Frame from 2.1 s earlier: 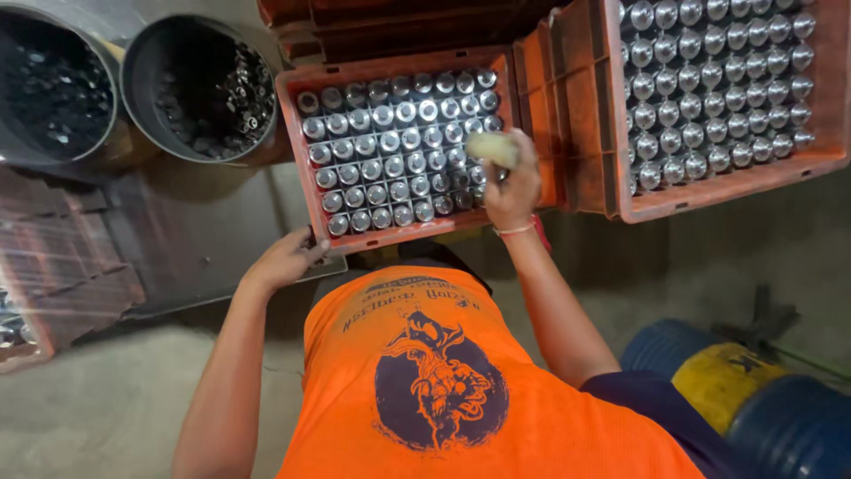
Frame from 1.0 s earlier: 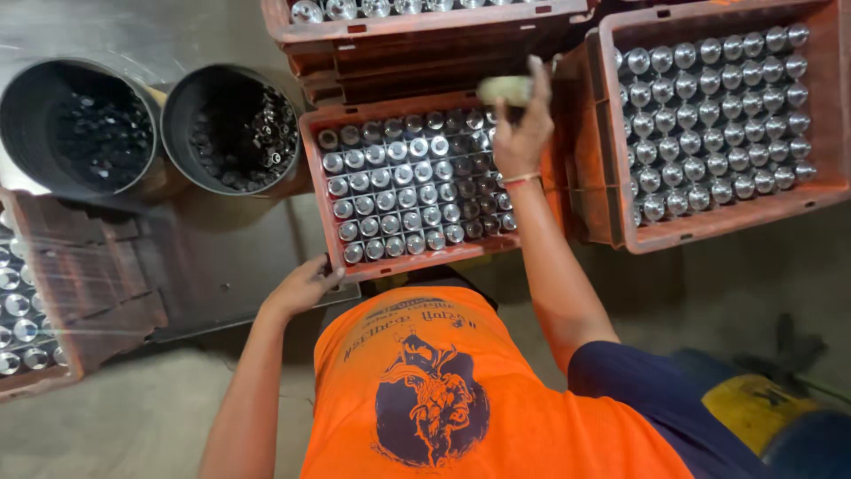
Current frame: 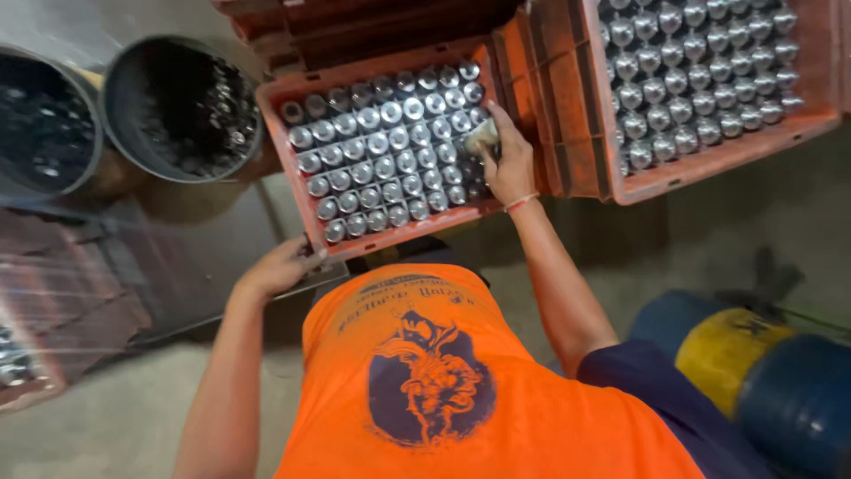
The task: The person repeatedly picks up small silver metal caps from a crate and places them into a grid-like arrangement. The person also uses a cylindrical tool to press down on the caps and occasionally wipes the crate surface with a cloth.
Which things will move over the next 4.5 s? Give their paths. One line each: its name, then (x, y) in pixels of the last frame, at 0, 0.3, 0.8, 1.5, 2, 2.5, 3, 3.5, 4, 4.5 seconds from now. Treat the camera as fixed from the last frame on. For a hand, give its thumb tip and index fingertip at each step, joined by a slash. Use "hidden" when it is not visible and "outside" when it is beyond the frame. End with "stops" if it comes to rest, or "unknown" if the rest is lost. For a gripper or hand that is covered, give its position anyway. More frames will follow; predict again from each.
cream plastic cylindrical tool: (481, 137) (480, 163) (500, 186) (498, 123) (481, 69) (426, 101) (219, 159) (96, 54) (8, 119) (42, 141)
left hand: (324, 254)/(323, 250) (325, 254)/(327, 249) (324, 255)/(327, 254) (323, 254)/(323, 251) (324, 251)/(326, 246) (325, 229)/(288, 199) (246, 163)/(212, 155) (123, 65)/(47, 43) (12, 102)/outside (328, 211)/(308, 192)
right hand: (481, 144)/(496, 104) (482, 175)/(494, 143) (512, 188)/(541, 164) (494, 131)/(515, 97) (478, 73)/(493, 28) (419, 104)/(443, 57) (386, 185)/(387, 145) (421, 205)/(429, 183) (414, 204)/(420, 190) (391, 195)/(393, 177)

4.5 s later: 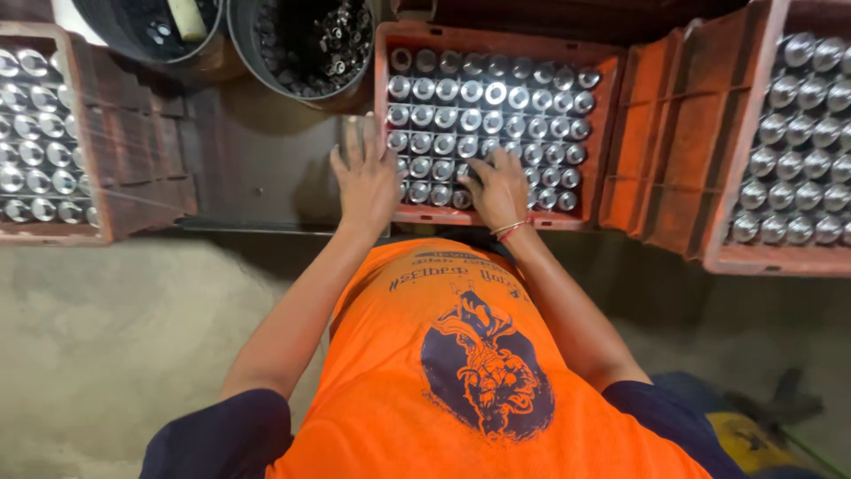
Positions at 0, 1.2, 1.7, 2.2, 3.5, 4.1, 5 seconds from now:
silver metal cylinder: hidden hidden hidden (475, 149) (498, 150) hidden hidden
left hand: (401, 171)/(391, 146) (400, 172)/(405, 160) (410, 181)/(402, 163) (421, 174)/(414, 165) (417, 177)/(419, 163) (425, 149)/(414, 139) (422, 150)/(416, 134)
right hand: (466, 178)/(475, 161) (460, 180)/(466, 166) (467, 143)/(480, 134) (469, 153)/(480, 135) (490, 156)/(505, 134) (505, 154)/(523, 141) (510, 160)/(522, 144)

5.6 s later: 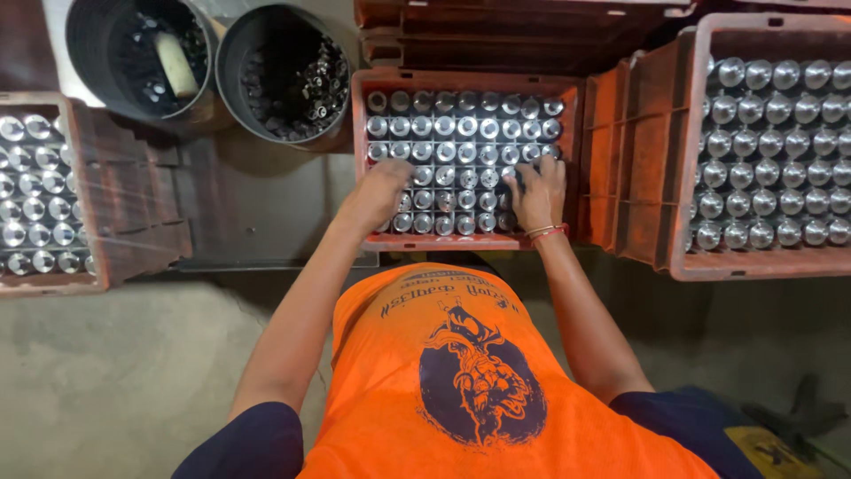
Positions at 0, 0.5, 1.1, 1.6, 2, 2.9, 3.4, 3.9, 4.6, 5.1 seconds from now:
left hand: (403, 188)/(416, 169) (422, 178)/(416, 165) (430, 184)/(418, 169) (428, 160)/(411, 140) (430, 154)/(416, 146) (436, 157)/(418, 145) (427, 129)/(412, 117) (387, 91)/(391, 96) (433, 131)/(428, 118) (456, 134)/(439, 118)
right hand: (509, 178)/(520, 169) (507, 183)/(524, 163) (507, 160)/(517, 148) (512, 150)/(524, 142) (507, 153)/(515, 144) (486, 128)/(502, 115) (495, 129)/(505, 120) (500, 139)/(514, 116) (463, 131)/(477, 118) (489, 116)/(499, 102)

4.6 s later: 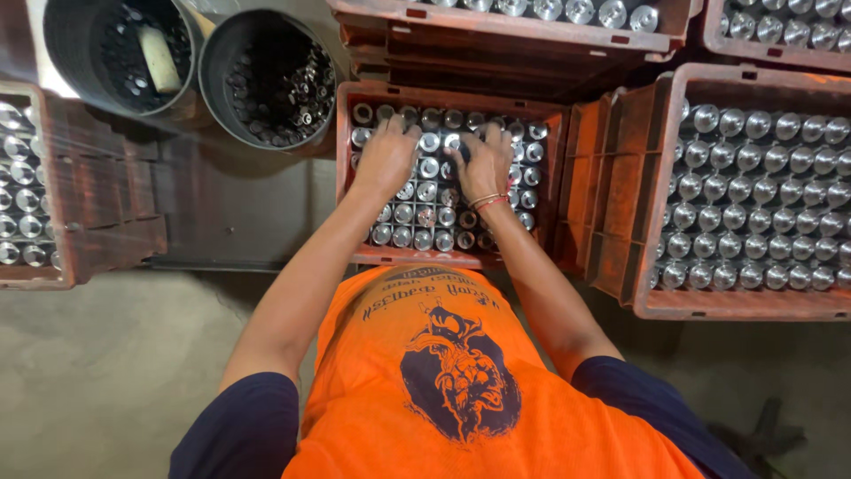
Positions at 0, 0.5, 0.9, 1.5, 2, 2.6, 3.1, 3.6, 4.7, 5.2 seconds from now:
left hand: (416, 148)/(412, 135) (440, 152)/(424, 134) (423, 135)/(417, 124) (425, 143)/(425, 134) (438, 163)/(427, 143) (426, 173)/(422, 157) (423, 166)/(408, 141) (419, 161)/(420, 148) (308, 102)/(317, 95) (364, 138)/(371, 125)
right hand: (446, 151)/(461, 138) (472, 138)/(483, 125) (456, 151)/(455, 128) (443, 166)/(459, 154) (485, 164)/(487, 157) (454, 181)/(461, 159) (443, 176)/(460, 163) (451, 174)/(462, 167) (470, 180)/(480, 163) (474, 165)/(487, 156)

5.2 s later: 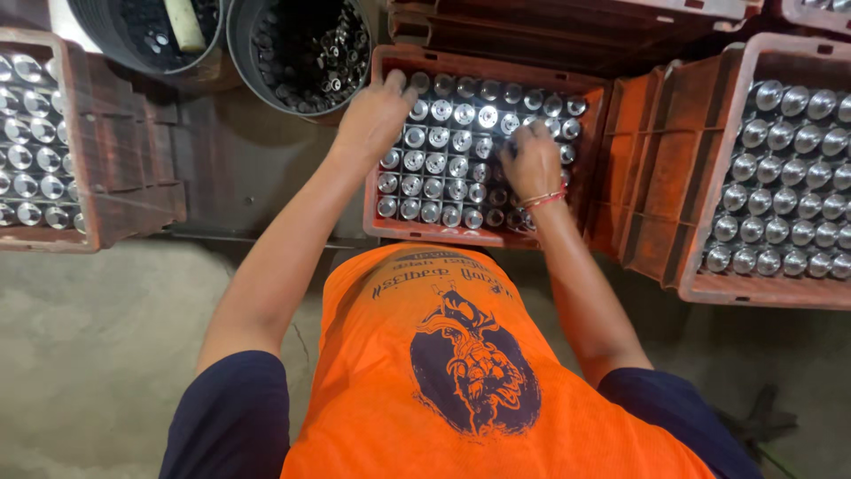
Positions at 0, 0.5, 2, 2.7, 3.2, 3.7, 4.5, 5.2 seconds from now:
left hand: (398, 106)/(407, 93) (394, 137)/(379, 124) (395, 139)/(393, 115) (383, 156)/(381, 143) (346, 135)/(358, 126) (390, 164)/(393, 156) (399, 83)/(392, 73) (379, 47)/(373, 42)
right hand: (508, 140)/(522, 131) (527, 126)/(542, 114) (546, 124)/(567, 115) (555, 125)/(575, 115) (553, 124)/(563, 121) (589, 134)/(582, 123) (517, 97)/(534, 89) (526, 88)/(536, 86)

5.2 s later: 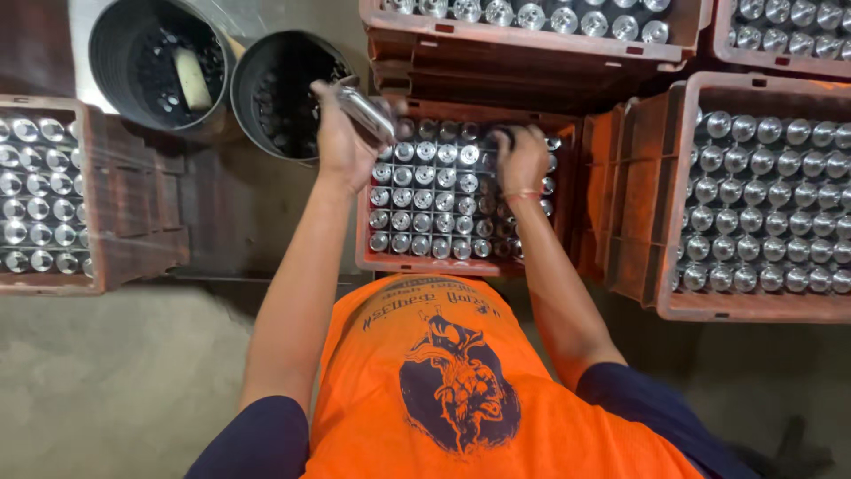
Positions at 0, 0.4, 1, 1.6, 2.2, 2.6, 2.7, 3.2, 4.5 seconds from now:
left hand: (365, 98)/(360, 95) (385, 132)/(383, 124) (406, 133)/(391, 127) (418, 133)/(390, 114) (435, 134)/(418, 128) (429, 117)/(418, 108) (422, 106)/(411, 98) (425, 128)/(413, 107) (516, 131)/(522, 124)
right hand: (502, 128)/(512, 126) (498, 132)/(515, 125) (463, 129)/(479, 126) (472, 142)/(488, 125) (459, 131)/(460, 118) (468, 112)/(473, 104) (478, 107)/(481, 103) (454, 138)/(456, 114) (595, 138)/(558, 138)

